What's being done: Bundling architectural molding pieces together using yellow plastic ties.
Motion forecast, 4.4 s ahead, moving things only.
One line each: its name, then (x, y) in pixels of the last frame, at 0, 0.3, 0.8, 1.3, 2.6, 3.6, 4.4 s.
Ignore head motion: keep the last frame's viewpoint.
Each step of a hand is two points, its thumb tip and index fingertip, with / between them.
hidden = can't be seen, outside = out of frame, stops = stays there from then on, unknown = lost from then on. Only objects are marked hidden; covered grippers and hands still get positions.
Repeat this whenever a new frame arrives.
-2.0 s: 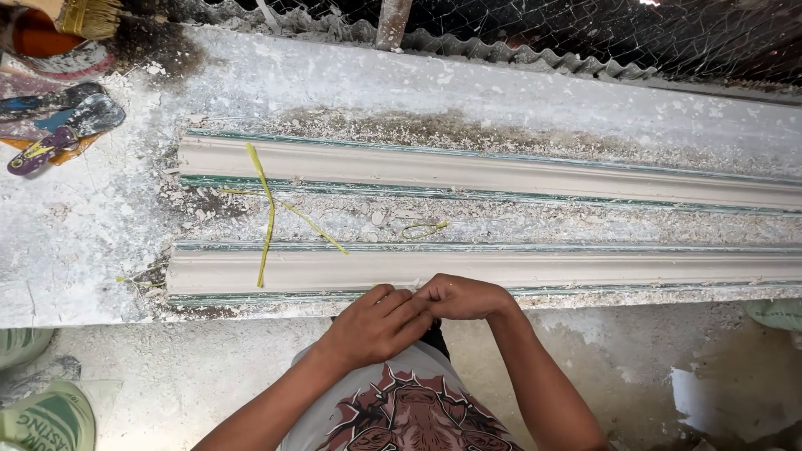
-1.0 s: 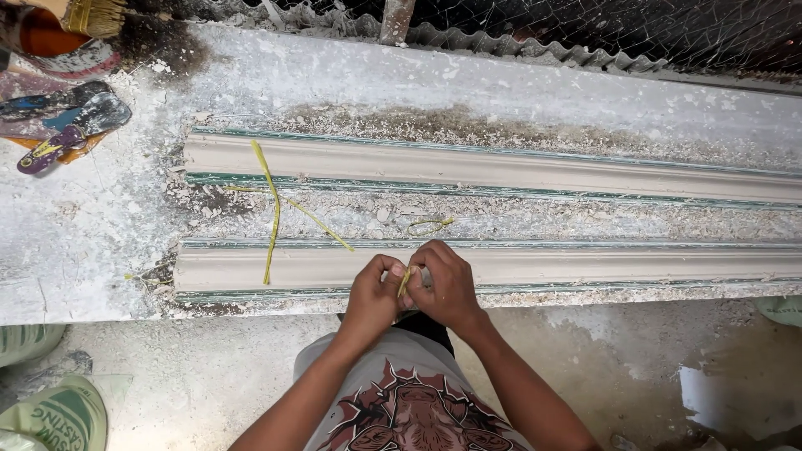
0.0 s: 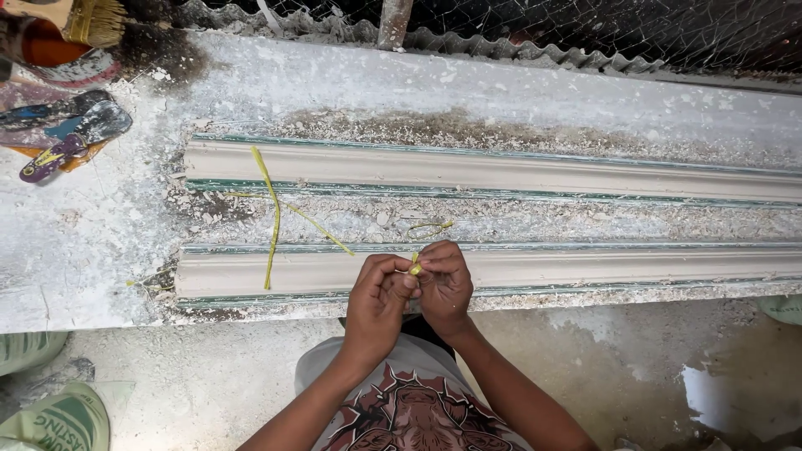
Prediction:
yellow plastic tie: (415, 266) (403, 264) (392, 263) (401, 266) (410, 273) (403, 266) (375, 271)
left hand: (409, 275)/(413, 267) (400, 275)/(400, 267) (388, 268)/(390, 266) (402, 265)/(400, 270) (396, 281)/(400, 275) (388, 274)/(398, 268) (360, 247)/(369, 243)
right hand: (416, 269)/(426, 267) (408, 262)/(407, 258) (397, 273)/(391, 259) (406, 269)/(405, 264) (417, 265)/(416, 243) (421, 265)/(408, 273) (397, 289)/(407, 289)

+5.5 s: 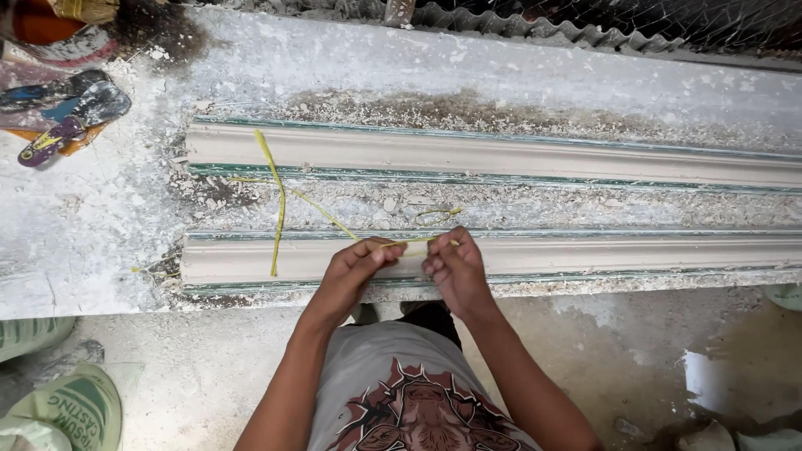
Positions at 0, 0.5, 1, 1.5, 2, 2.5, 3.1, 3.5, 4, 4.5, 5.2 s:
yellow plastic tie: (411, 241) (401, 263) (394, 257) (423, 215) (399, 227) stops
yellow plastic tie: (325, 213) (325, 213) (325, 213) (325, 213) (331, 232) (321, 222) (389, 214) (353, 245) (320, 310) (306, 314) (294, 318)
left hand: (380, 251)/(399, 253) (387, 257)/(379, 261) (377, 272)/(373, 277) (391, 221)/(389, 223) (316, 231)/(326, 224) (307, 223)/(312, 220) (406, 270)/(412, 264) (367, 262)/(376, 260) (345, 294)/(357, 296) (325, 377)/(326, 357) (318, 296)/(324, 290)
right hand: (439, 244)/(443, 246) (415, 271)/(421, 269) (420, 248)/(421, 252) (468, 229)/(472, 222) (452, 240)/(450, 232) (422, 252)/(415, 247) (402, 233)/(387, 235) (385, 226)/(363, 234) (345, 258)/(328, 274) (333, 338)/(345, 331) (326, 290)/(307, 286)

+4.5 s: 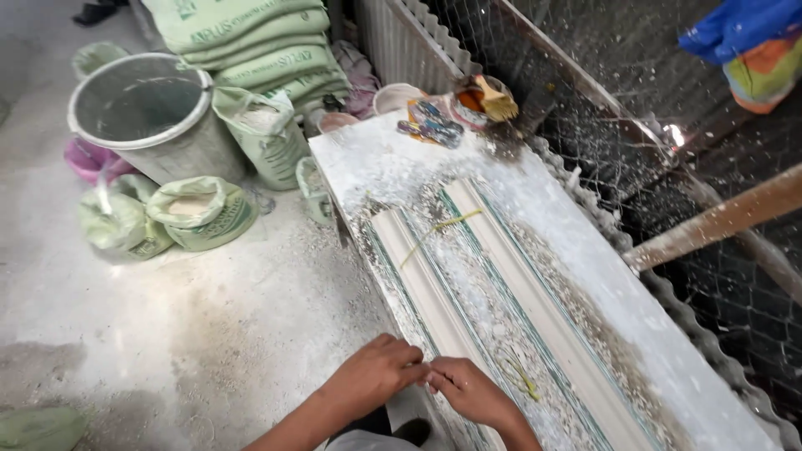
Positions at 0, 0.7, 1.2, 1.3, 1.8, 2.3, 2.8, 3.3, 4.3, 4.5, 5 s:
yellow plastic tie: (491, 330) (473, 326) (479, 339) (486, 343) (487, 374) (488, 414) (479, 384) (493, 366) (458, 350) (456, 342) (473, 351)
left hand: (408, 378)/(421, 371) (441, 344)/(445, 347) (458, 379)/(455, 375) (464, 388)/(462, 384) (488, 437)/(498, 426) (487, 434)/(505, 433) (480, 359)/(484, 374) (479, 362)/(482, 365) (450, 347)/(455, 351) (454, 343)/(456, 349) (476, 350)/(477, 362)
right hand: (427, 372)/(431, 381) (448, 349)/(438, 333) (468, 357)/(458, 350) (475, 362)/(466, 355) (488, 411)/(480, 413) (490, 424)/(489, 433) (490, 375)/(491, 371) (489, 373)/(503, 376) (456, 359)/(453, 339) (463, 351)/(463, 342) (485, 357)/(484, 354)

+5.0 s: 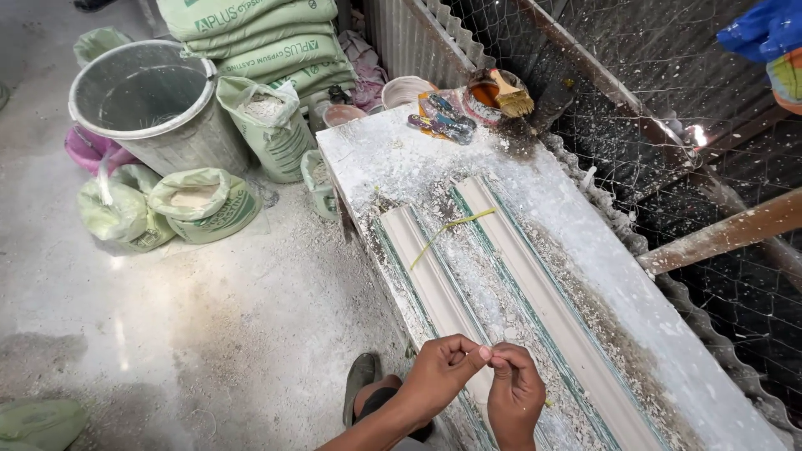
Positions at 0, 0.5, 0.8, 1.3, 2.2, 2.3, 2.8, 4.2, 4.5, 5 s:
yellow plastic tie: (485, 351) (500, 360) (485, 365) (508, 383) (489, 370) (506, 373) (506, 389) (525, 389) (520, 375) (517, 378)
left hand: (487, 350)/(487, 362) (488, 376)/(487, 360) (472, 372)/(482, 376) (475, 382)/(482, 399) (478, 342)/(489, 344) (470, 348)/(483, 358) (502, 362)/(495, 361) (507, 367)/(505, 379) (496, 356)/(491, 355) (501, 350)/(494, 356)
right hand: (496, 357)/(494, 354) (520, 360)/(518, 353) (482, 372)/(474, 362) (523, 394)/(510, 394) (502, 401)/(501, 410) (537, 401)/(530, 407) (508, 407)/(509, 417) (523, 398)/(522, 399) (507, 396)/(510, 399) (527, 398)/(524, 397)

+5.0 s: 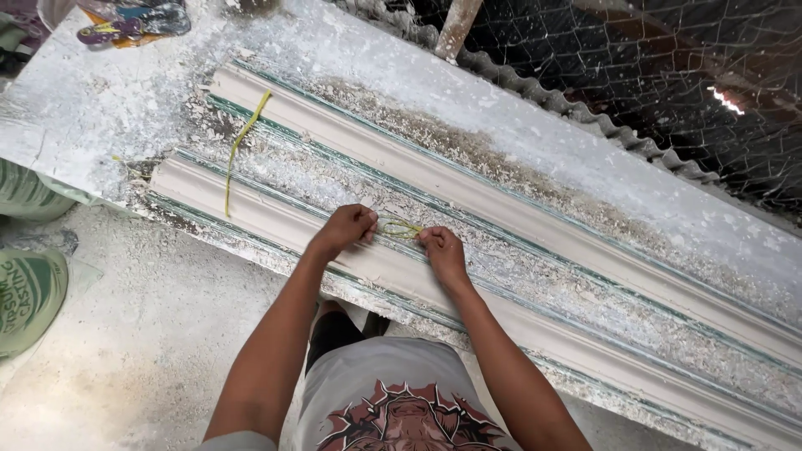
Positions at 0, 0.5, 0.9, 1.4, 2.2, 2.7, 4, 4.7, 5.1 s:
yellow plastic tie: (236, 145) (228, 148) (269, 167) (456, 256) (494, 236) (465, 285) (450, 296) (394, 271) (400, 291)
left hand: (377, 217)/(377, 226) (232, 191)/(226, 187) (281, 211)/(278, 196) (403, 348)/(424, 328) (440, 248)/(434, 219) (466, 287)/(446, 228) (425, 260)/(448, 233) (360, 273)/(363, 239) (373, 300)/(383, 292)
right hand: (424, 234)/(422, 234) (474, 244)/(479, 235) (410, 251)/(398, 249) (473, 218)/(462, 230) (502, 242)/(483, 237) (507, 246)/(489, 258) (453, 262)/(436, 272) (400, 278)/(390, 291) (403, 304)/(400, 309)

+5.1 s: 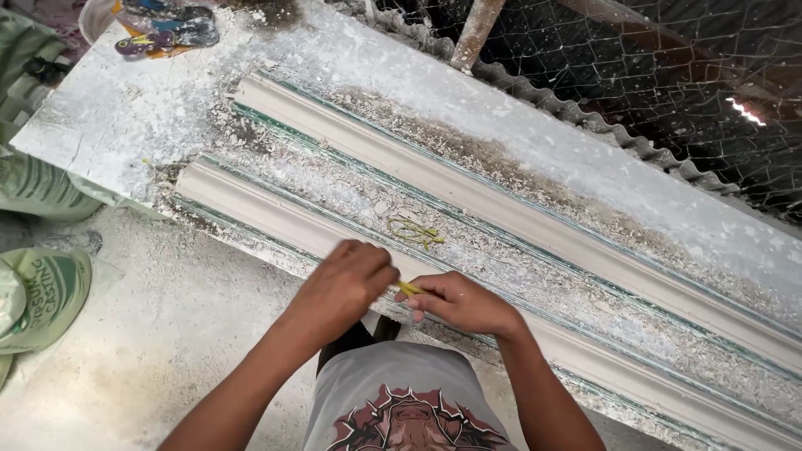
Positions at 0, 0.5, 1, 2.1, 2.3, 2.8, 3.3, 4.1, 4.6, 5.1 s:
yellow plastic tie: (409, 289) (454, 229) (458, 231) (432, 260) (426, 265) (462, 287) (469, 278) (458, 268) (450, 261) (442, 269)
left hand: (381, 295)/(392, 288) (417, 264)/(415, 264) (424, 285)/(421, 276) (438, 274)/(441, 272) (423, 247)/(430, 258) (459, 271)/(460, 274) (459, 275)/(464, 276) (454, 272)/(457, 272) (451, 266)/(450, 269) (446, 274)/(448, 269)
right hand: (412, 302)/(408, 308) (421, 261)/(399, 254) (435, 252)/(421, 247) (440, 265)/(440, 266) (435, 257)/(437, 251) (462, 281)/(484, 282) (466, 275)/(485, 282) (458, 267)/(463, 258) (454, 269)/(454, 260) (460, 269)/(456, 263)

